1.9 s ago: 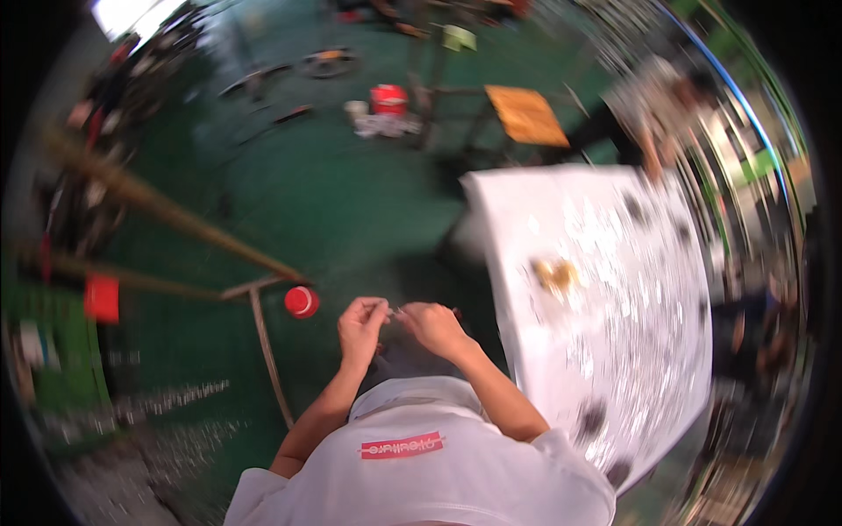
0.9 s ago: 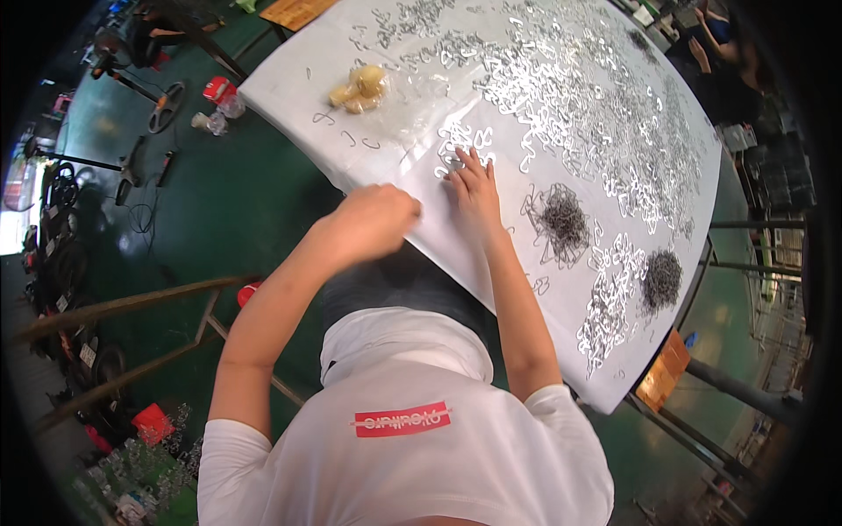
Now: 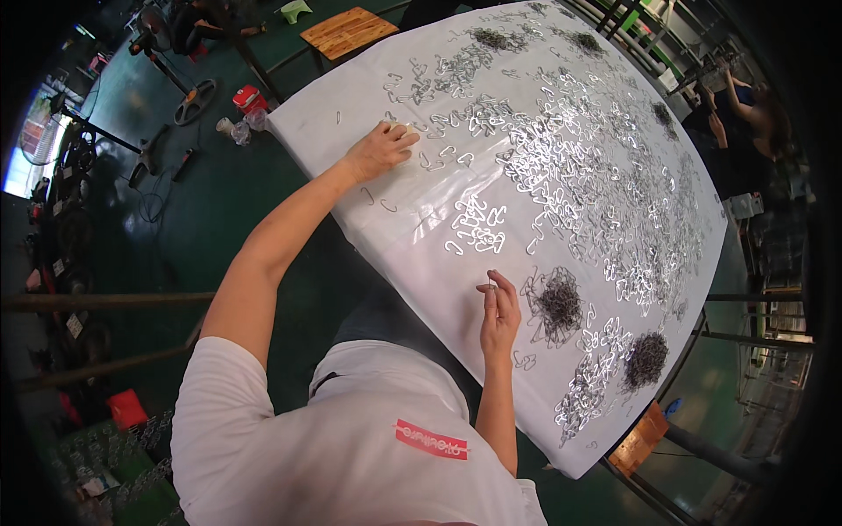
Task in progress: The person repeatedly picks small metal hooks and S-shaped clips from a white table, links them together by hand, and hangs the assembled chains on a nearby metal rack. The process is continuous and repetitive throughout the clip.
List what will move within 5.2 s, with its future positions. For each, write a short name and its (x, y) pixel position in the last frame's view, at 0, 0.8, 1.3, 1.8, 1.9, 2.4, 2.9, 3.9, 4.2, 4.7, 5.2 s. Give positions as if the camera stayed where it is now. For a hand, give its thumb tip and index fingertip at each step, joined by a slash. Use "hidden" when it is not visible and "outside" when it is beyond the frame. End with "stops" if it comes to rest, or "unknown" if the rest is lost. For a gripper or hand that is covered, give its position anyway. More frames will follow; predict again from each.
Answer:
chain of linked metal hooks and clips: hidden (475, 273) (487, 285) (498, 296) (499, 302) (507, 320) (495, 287) (447, 301) (440, 293) (450, 294) (479, 307)
left hand: (391, 156)/(407, 153) (370, 163)/(377, 157) (533, 186)/(540, 167) (496, 229)/(498, 216) (520, 242)/(522, 226) (527, 250)/(524, 244) (496, 272)/(499, 267) (441, 289)/(446, 283) (432, 291)/(438, 285) (439, 295)/(446, 287) (468, 308)/(473, 299)
right hand: (491, 290)/(480, 288) (482, 282)/(473, 282) (496, 304)/(491, 299) (499, 308)/(493, 303) (500, 314)/(494, 310) (507, 332)/(494, 329) (485, 300)/(466, 304) (574, 295)/(588, 284) (527, 248)/(529, 243) (513, 249)/(510, 253) (494, 310)/(491, 304)

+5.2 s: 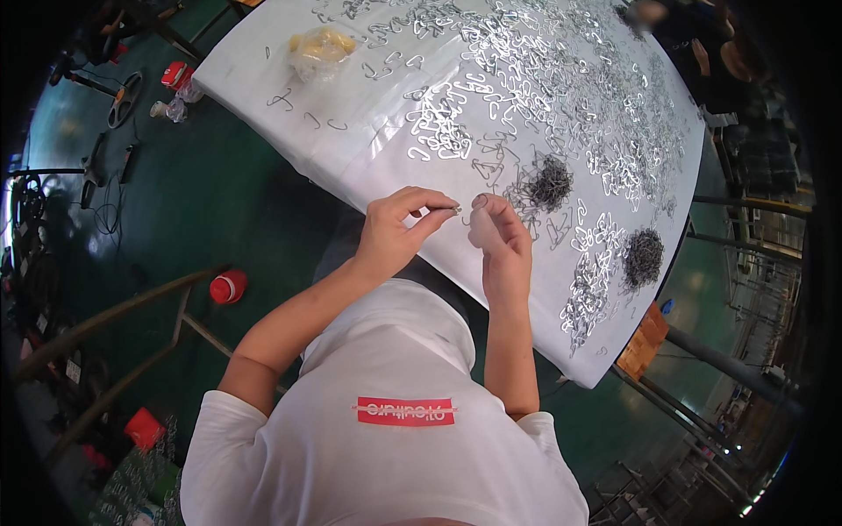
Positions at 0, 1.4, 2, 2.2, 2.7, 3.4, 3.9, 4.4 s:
chain of linked metal hooks and clips: (460, 212) (477, 192) (462, 174) (458, 185) (472, 209) (494, 225) (482, 211) (513, 168)
left hand: (448, 215)/(452, 204) (468, 193)/(471, 183) (453, 180)/(457, 172) (447, 190)/(451, 182) (456, 214)/(459, 204) (442, 146)/(445, 136) (466, 143)/(471, 131) (503, 164)/(507, 150)
right hand: (479, 212)/(474, 207) (466, 208)/(469, 205) (512, 137)/(513, 136) (510, 144)/(515, 143) (492, 210)/(507, 200) (515, 229)/(543, 230) (504, 211)/(529, 213) (540, 172)/(545, 165)

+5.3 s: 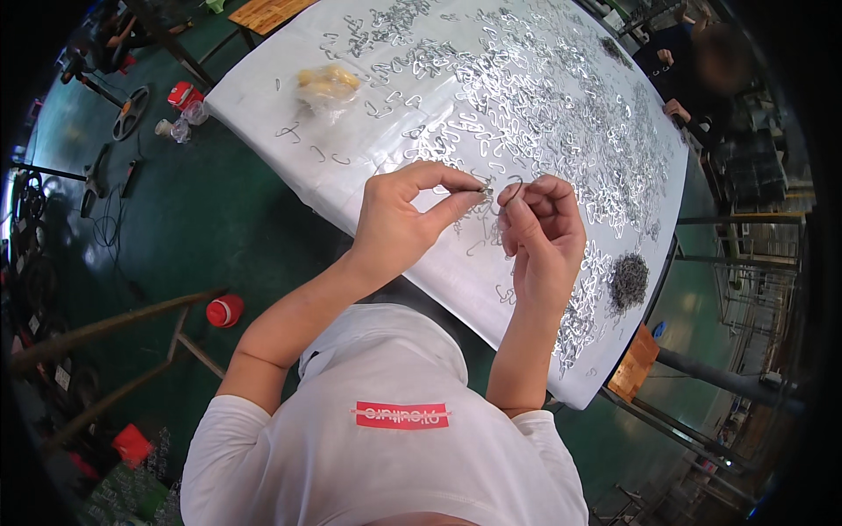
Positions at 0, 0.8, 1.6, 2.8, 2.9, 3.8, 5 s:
chain of linked metal hooks and clips: (488, 197) (538, 218) (540, 220) (541, 226) (539, 218) (554, 127) (555, 137)
left hand: (473, 200)/(476, 186) (432, 186)/(427, 179) (453, 178)/(450, 168) (449, 173)/(453, 167) (458, 161)/(464, 154) (540, 131)/(544, 121) (531, 143)/(536, 131)
right hand: (513, 201)/(531, 182) (558, 215)/(588, 217) (561, 218)/(592, 223) (560, 220)/(588, 225) (555, 216)/(582, 220) (512, 174)/(514, 178) (586, 143)/(577, 134)

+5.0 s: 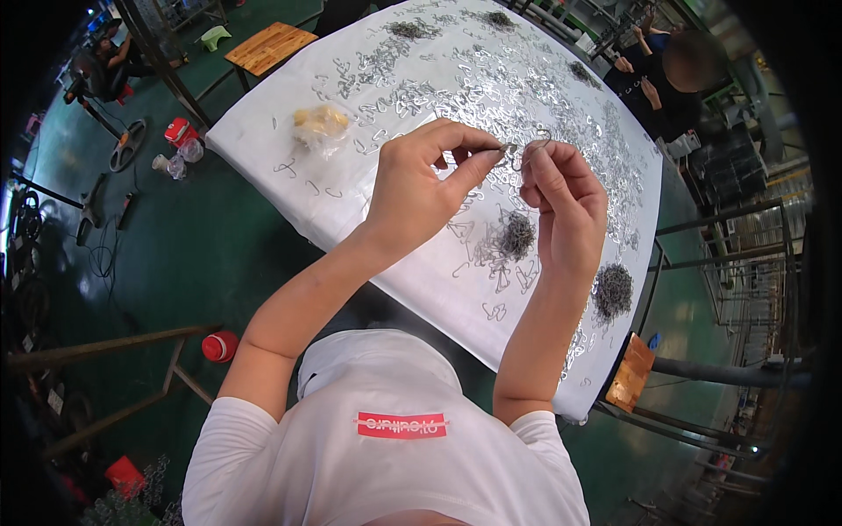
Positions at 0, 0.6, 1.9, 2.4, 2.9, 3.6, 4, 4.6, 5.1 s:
chain of linked metal hooks and clips: (512, 153) (516, 195) (388, 302) (380, 297) (384, 307) (393, 305) (385, 306) (393, 306) (399, 292)
left hand: (492, 159)/(496, 149) (423, 176)/(423, 170) (380, 294)/(369, 254) (375, 300)/(368, 273) (378, 310)/(377, 296) (388, 309)/(385, 282) (376, 249)/(379, 236) (393, 220)/(395, 212) (389, 294)/(390, 287)
right hand: (538, 154)/(531, 148) (544, 176)/(552, 170) (393, 307)/(396, 303) (397, 300)/(401, 288) (467, 244)/(472, 243) (400, 297)/(400, 296) (401, 304)/(403, 301) (402, 304)/(403, 302) (399, 299)/(401, 295)

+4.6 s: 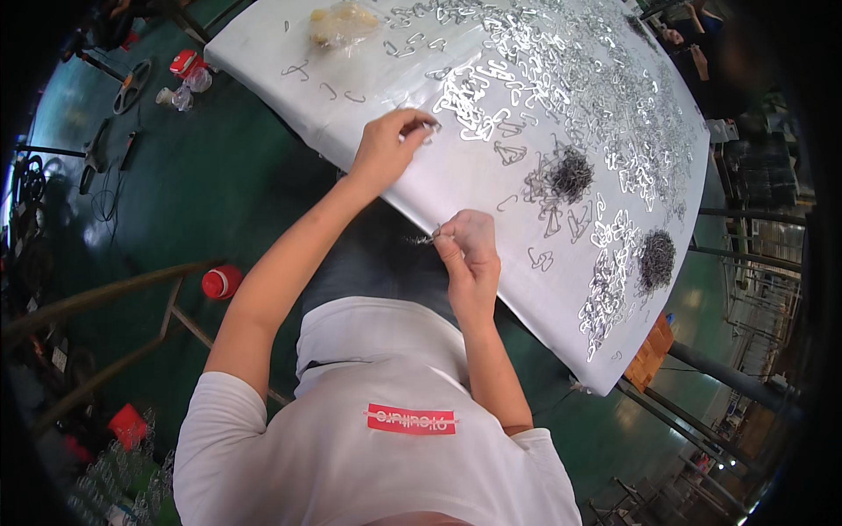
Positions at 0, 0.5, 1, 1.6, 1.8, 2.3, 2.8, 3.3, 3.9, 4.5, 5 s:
chain of linked metal hooks and clips: (424, 238) (434, 220) (426, 225) (432, 226) (436, 232) (414, 232) (418, 242) (442, 221) (428, 220) stops
left hand: (429, 132)/(432, 124) (422, 221)/(424, 211) (417, 228)/(417, 219) (422, 230)/(422, 222) (422, 234)/(422, 226) (420, 173)/(421, 163) (459, 139)/(461, 133) (431, 219)/(435, 209) (413, 224)/(420, 213) (417, 227)/(420, 217) (422, 230)/(423, 222)
right hand: (436, 237)/(438, 235) (432, 230)/(435, 225) (511, 130)/(515, 129) (463, 214)/(459, 212) (449, 226)/(446, 223) (438, 229)/(438, 224) (431, 239)/(432, 237) (435, 234)/(437, 230) (515, 138)/(518, 136) (510, 137)/(514, 136) (509, 150)/(513, 149)

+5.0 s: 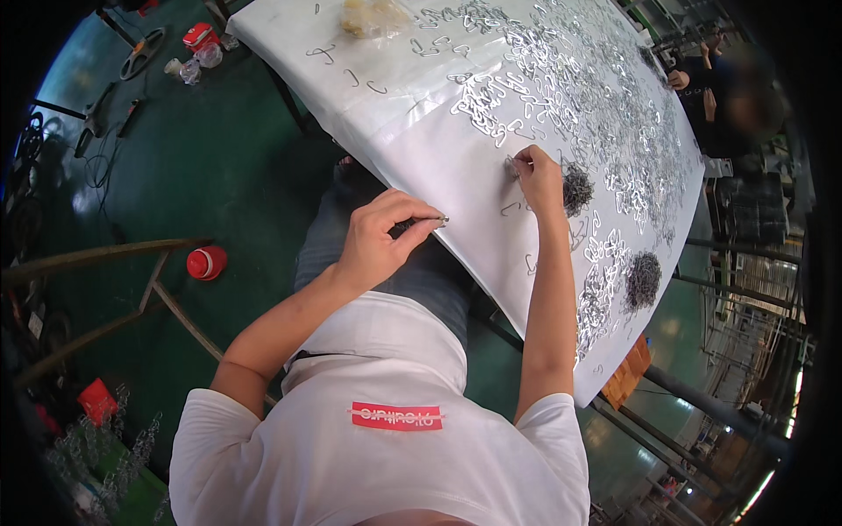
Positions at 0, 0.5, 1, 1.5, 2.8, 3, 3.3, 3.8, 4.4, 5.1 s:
chain of linked metal hooks and clips: (443, 220) (445, 220) (445, 218) (415, 218) (430, 201) (432, 200) (437, 207) (447, 219) (428, 222) (434, 232)
left hand: (434, 223)/(436, 215) (429, 224)/(433, 215) (425, 218)/(432, 208) (467, 82)/(465, 76) (419, 203)/(422, 194) (421, 202)/(424, 193) (426, 209)/(429, 200) (429, 218)/(434, 209) (496, 134)/(498, 129) (476, 137)/(479, 131)
right hand: (516, 160)/(520, 160) (474, 216)/(472, 215) (453, 214)/(458, 211) (426, 225)/(434, 224) (522, 184)/(525, 183) (522, 182)/(526, 185) (498, 196)/(497, 199) (461, 209)/(461, 214) (437, 228)/(442, 228) (444, 233)/(448, 234)

